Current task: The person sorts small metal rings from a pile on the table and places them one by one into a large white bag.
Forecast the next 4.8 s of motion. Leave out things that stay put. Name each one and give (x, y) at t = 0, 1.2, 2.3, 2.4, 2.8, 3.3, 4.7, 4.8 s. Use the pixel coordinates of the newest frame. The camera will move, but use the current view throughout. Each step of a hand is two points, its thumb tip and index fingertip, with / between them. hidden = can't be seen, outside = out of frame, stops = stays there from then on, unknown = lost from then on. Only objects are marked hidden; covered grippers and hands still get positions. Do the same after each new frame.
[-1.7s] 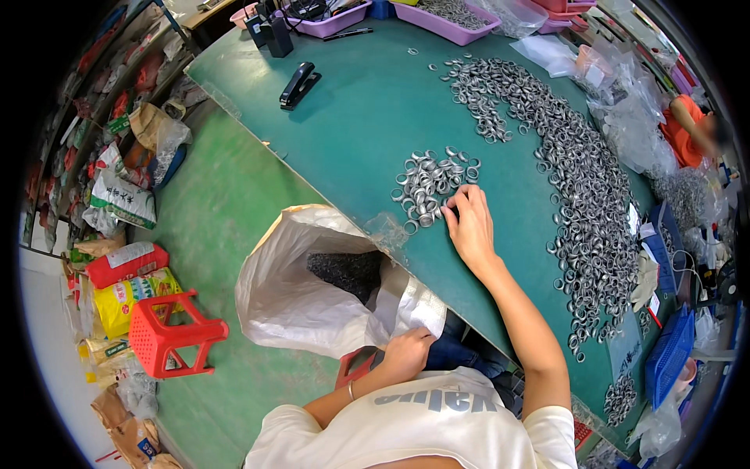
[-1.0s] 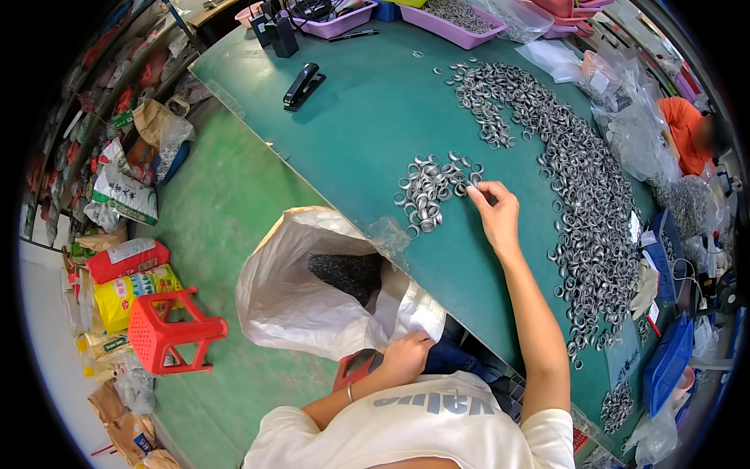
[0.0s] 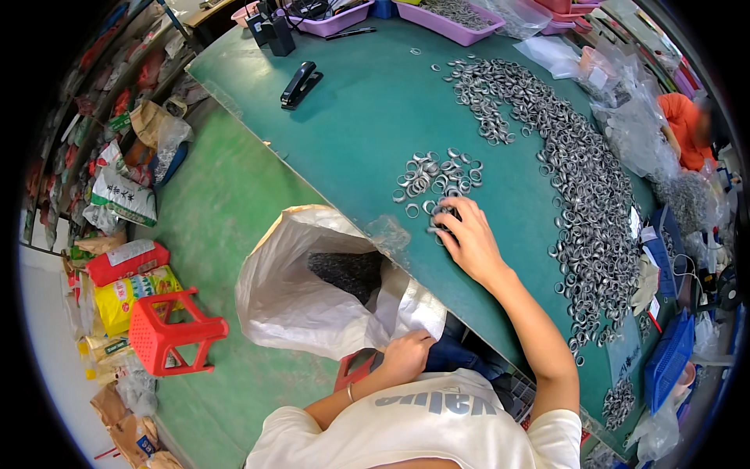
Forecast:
small metal ring: hidden hidden (486, 218) (482, 219) (464, 236) hidden hidden hidden
right hand: (440, 235)/(439, 221) (502, 247)/(496, 241) (495, 224)/(498, 216) (488, 229)/(491, 218) (465, 249)/(466, 239) (492, 244)/(493, 233) (480, 252)/(481, 242) (479, 252)/(481, 244)

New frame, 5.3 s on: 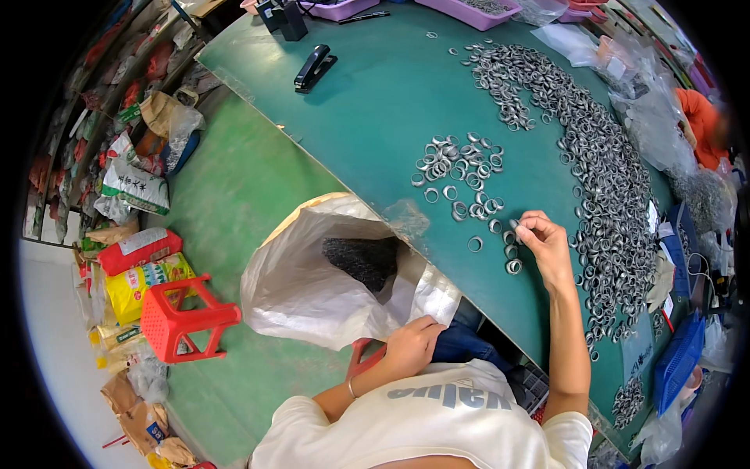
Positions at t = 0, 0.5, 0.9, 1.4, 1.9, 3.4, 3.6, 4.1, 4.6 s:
small metal ring: (459, 211) (459, 211) (459, 211) (459, 211) (459, 211) (460, 211) (444, 226) hidden hidden
right hand: (514, 231)/(514, 230) (466, 254)/(473, 241) (494, 235)/(500, 230) (493, 218)/(496, 208) (450, 250)/(453, 238) (456, 224)/(462, 214) (442, 242)/(448, 232) (495, 211)/(501, 201) (480, 214)/(486, 207)

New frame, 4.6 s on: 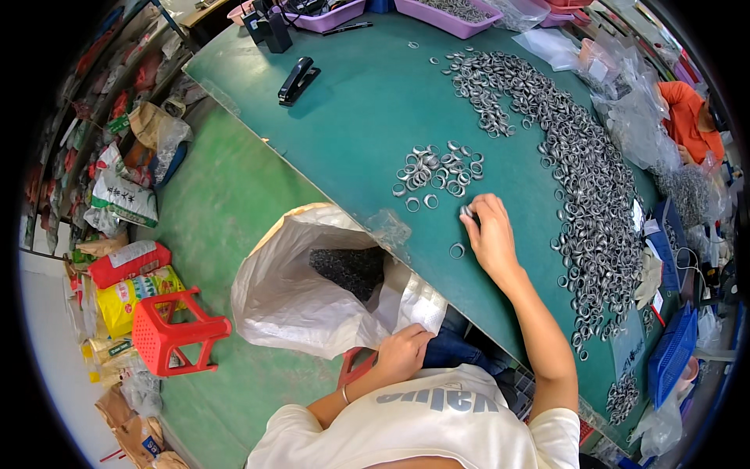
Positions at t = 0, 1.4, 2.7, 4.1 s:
right hand: (462, 221)/(467, 214) (464, 248)/(461, 243) (424, 274)/(421, 263) (462, 302)/(458, 290)

